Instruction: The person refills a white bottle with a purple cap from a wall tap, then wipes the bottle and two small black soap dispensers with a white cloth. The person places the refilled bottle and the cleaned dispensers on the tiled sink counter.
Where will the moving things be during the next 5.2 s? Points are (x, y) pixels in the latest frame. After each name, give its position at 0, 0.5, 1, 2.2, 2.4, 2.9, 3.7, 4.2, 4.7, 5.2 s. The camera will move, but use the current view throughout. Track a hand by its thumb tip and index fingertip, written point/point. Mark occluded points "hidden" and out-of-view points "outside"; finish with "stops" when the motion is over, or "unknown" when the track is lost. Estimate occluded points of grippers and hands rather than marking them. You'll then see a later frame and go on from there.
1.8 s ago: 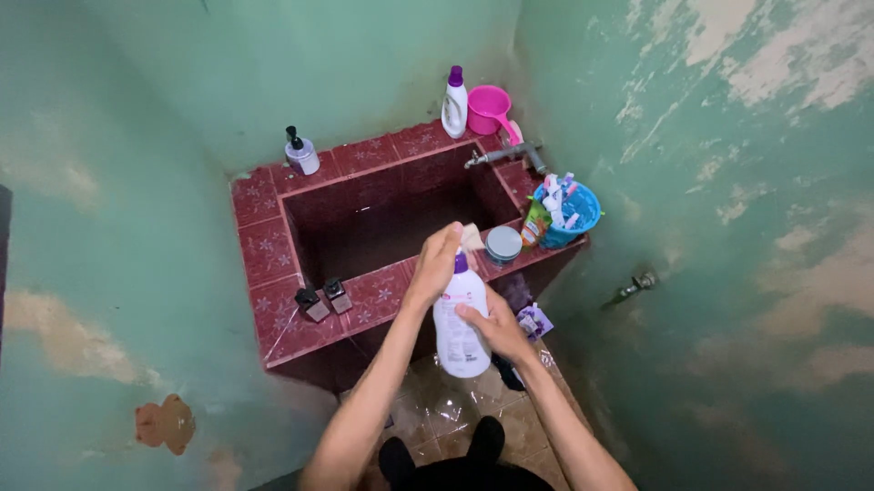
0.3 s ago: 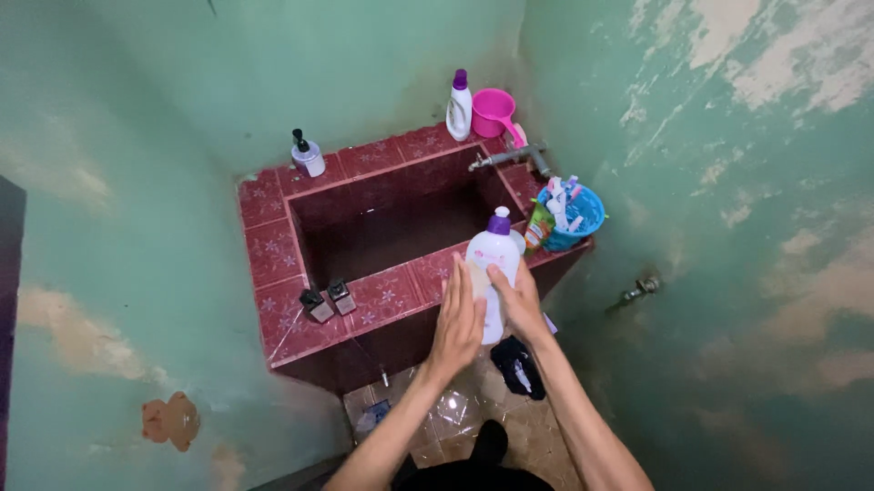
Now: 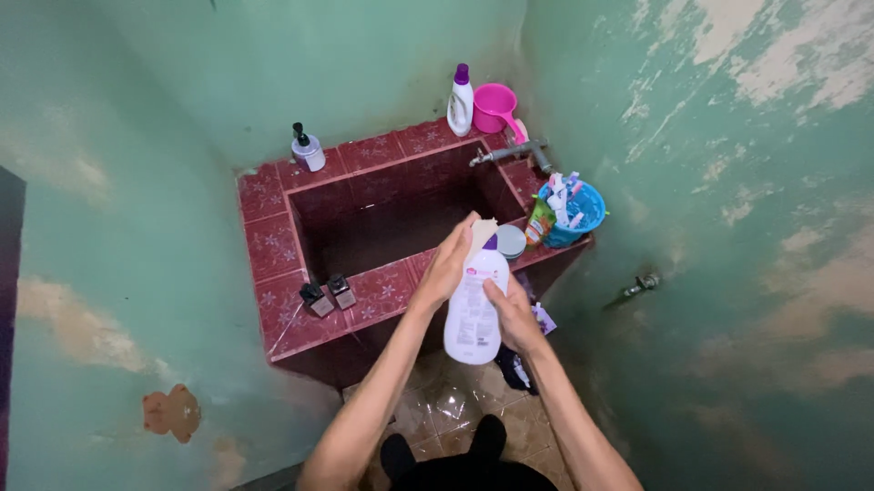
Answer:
white bottle with purple cap and white nozzle: (477, 303) (498, 271) (482, 279) (464, 282) (462, 285) (443, 287) (454, 288) (451, 287) (439, 272) (443, 270)
white cloth: (481, 237) (472, 282) (461, 241) (483, 245) (485, 261) (494, 284) (480, 286) (449, 259) (447, 335) (447, 282)
left hand: (469, 233)/(478, 216) (470, 300)/(460, 272) (452, 245)/(462, 243) (477, 318)/(461, 253) (467, 315)/(472, 273) (440, 290)/(459, 281) (438, 280)/(469, 278) (431, 266)/(462, 266) (417, 260)/(450, 259) (441, 260)/(430, 239)
right hand: (487, 282)/(479, 262) (504, 253)/(501, 237) (486, 263)/(488, 247) (500, 261)/(498, 240) (486, 271)/(486, 246) (513, 266)/(507, 237) (500, 267)/(495, 259) (453, 274)/(462, 240) (466, 352)/(439, 332) (466, 300)/(455, 268)

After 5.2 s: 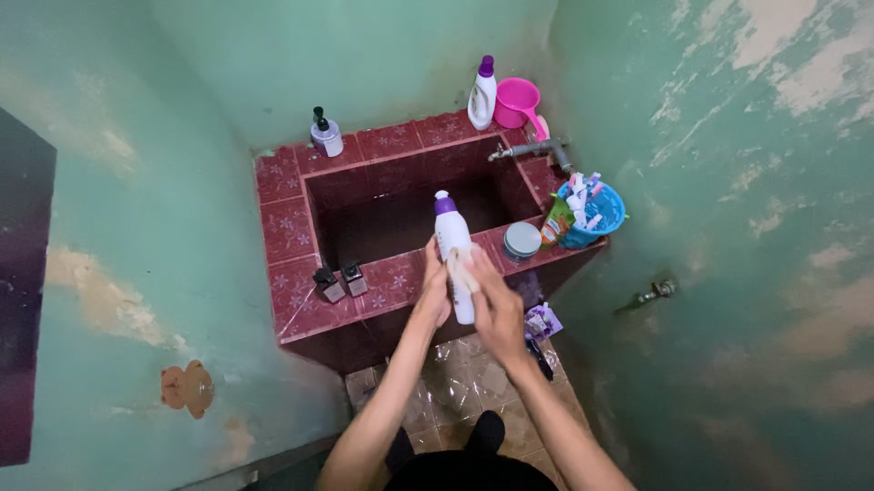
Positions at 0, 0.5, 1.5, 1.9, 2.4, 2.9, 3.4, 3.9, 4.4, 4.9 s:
white bottle with purple cap and white nozzle: (455, 259) (462, 272) (476, 281) (481, 288) (471, 263) (454, 247) (431, 253) (424, 250) (433, 219) (462, 183)
white cloth: (460, 271) (489, 287) (534, 234) (495, 228) (490, 277) (505, 289) (467, 260) (459, 261) stops
left hand: (454, 249)/(442, 227) (459, 277)/(448, 239) (487, 292)/(471, 247) (495, 299)/(482, 255) (485, 270)/(467, 241) (460, 248)/(444, 225) (438, 257)/(425, 230) (430, 254)/(419, 226) (437, 226)/(433, 191) (458, 195)/(449, 159)
right hand: (479, 291)/(470, 258) (496, 304)/(492, 280) (545, 238)/(541, 223) (504, 255)/(498, 226) (502, 288)/(499, 261) (515, 291)/(513, 290) (461, 274)/(451, 260) (450, 270)/(453, 237) (423, 246)/(434, 218) (444, 207)/(472, 185)

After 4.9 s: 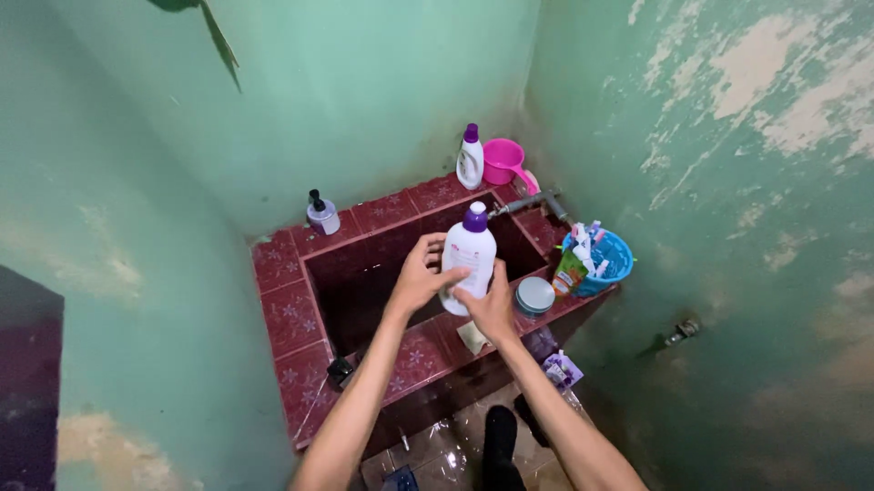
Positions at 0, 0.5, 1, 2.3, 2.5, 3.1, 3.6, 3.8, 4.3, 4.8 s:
white bottle with purple cap and white nozzle: (468, 262) (472, 188) (456, 161) (448, 160) (447, 160) (451, 156) (448, 151) (446, 154) (452, 158) (452, 158)
left hand: (467, 276)/(452, 239) (492, 198)/(462, 165) (471, 170)/(446, 145) (457, 171)/(439, 148) (458, 169)/(439, 146) (462, 164)/(445, 142) (460, 160)/(442, 139) (459, 164)/(438, 147) (448, 180)/(422, 157) (456, 213)/(436, 189)
right hand: (452, 289)/(479, 263) (463, 206)/(482, 184) (458, 177)/(463, 157) (447, 172)/(455, 157) (449, 174)/(455, 156) (473, 158)/(484, 144) (470, 160)/(474, 148) (471, 160)/(476, 148) (478, 152)/(482, 142) (490, 179)/(495, 161)

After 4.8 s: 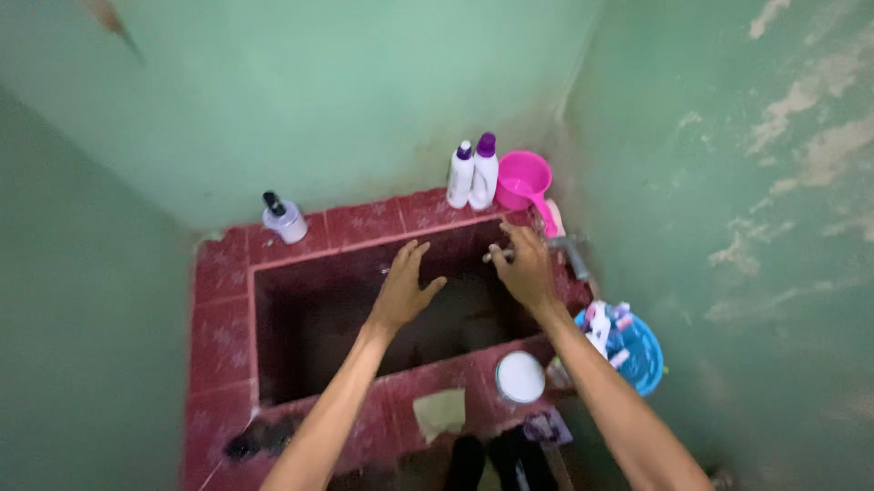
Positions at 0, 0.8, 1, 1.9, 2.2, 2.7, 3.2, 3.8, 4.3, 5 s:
white cloth: (440, 412) (440, 412) (440, 412) (440, 412) (440, 412) (443, 427) (467, 415) (513, 484) outside outside
small black soap dispenser: (246, 443) (246, 443) (254, 462) (359, 443) (355, 455) (361, 462) stops
small black soap dispenser: (280, 435) (280, 435) (294, 450) (405, 432) (398, 445) (401, 452) stops
left hand: (443, 281)/(424, 243) (246, 465)/(222, 431) (266, 474)/(227, 433) (378, 447)/(372, 415) (375, 454)/(368, 420) (354, 473)/(334, 439) outside/(382, 489) (511, 481)/(506, 458) outside/(628, 474) outside/(647, 488)
right hand: (494, 246)/(504, 224) (324, 455)/(324, 399) (307, 460)/(306, 402) (408, 435)/(413, 401) (403, 441)/(405, 405) (448, 439)/(453, 412) (474, 426)/(471, 418) outside/(521, 475) outside outside/(684, 488)

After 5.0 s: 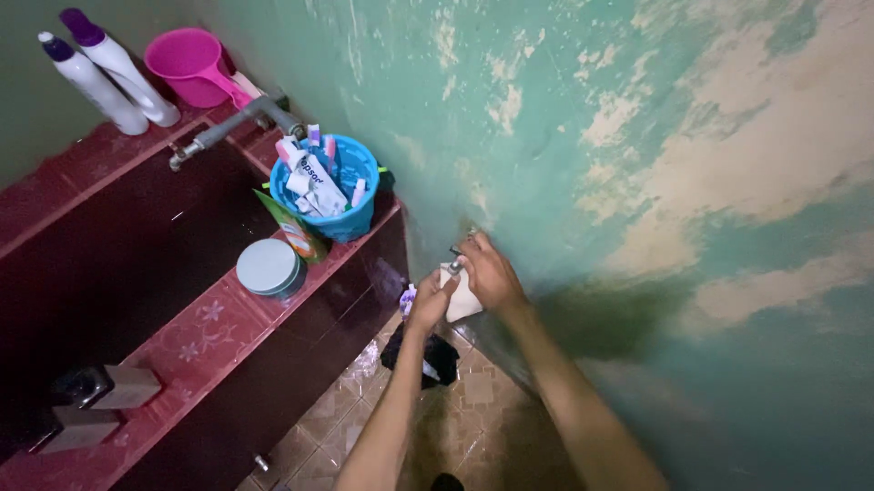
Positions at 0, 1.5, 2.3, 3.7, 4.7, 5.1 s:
white cloth: (460, 296) (444, 278) (453, 286) (290, 431) hidden hidden
left hand: (459, 278)/(461, 272) (439, 266)/(442, 268) (450, 276)/(457, 271) (317, 387)/(323, 368) (330, 360)/(329, 362) (337, 364)/(333, 364)
right hand: (463, 257)/(460, 246) (451, 264)/(454, 266) (473, 260)/(469, 260) (337, 398)/(324, 388) (337, 374)/(353, 360) (344, 371)/(352, 361)

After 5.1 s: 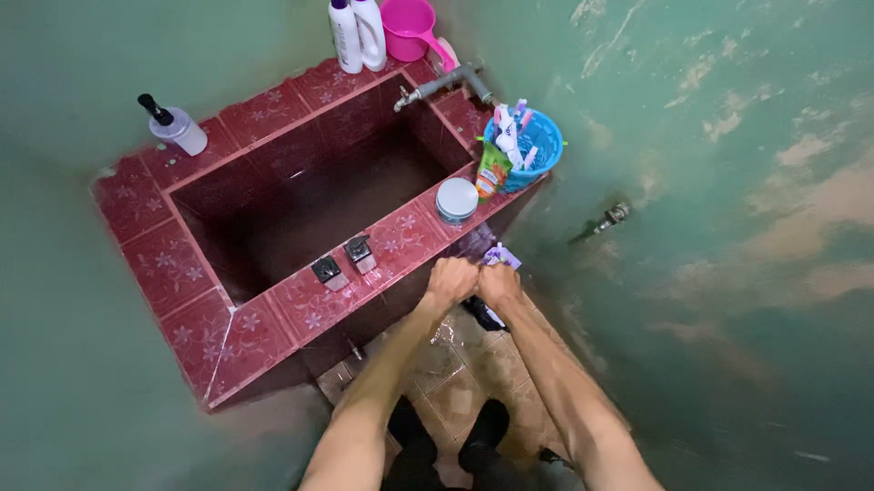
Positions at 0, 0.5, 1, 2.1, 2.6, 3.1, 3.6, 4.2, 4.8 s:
white cloth: hidden (486, 287) hidden (483, 285) (475, 279) (477, 274) (479, 268) (477, 260) (463, 265)
left hand: (475, 277)/(469, 276) (470, 273)/(474, 265) (474, 260)/(473, 257) (476, 267)/(486, 256) (469, 272)/(467, 269) (472, 269)/(467, 270) (479, 282)/(474, 274) (470, 255)/(453, 232) (454, 258)/(454, 248)
right hand: (480, 282)/(485, 278) (478, 277)/(477, 273) (468, 270)/(473, 267) (480, 275)/(479, 269) (468, 297)/(471, 283) (484, 263)/(487, 263) (479, 275)/(485, 266) (482, 268)/(487, 257) (475, 265)/(479, 257)

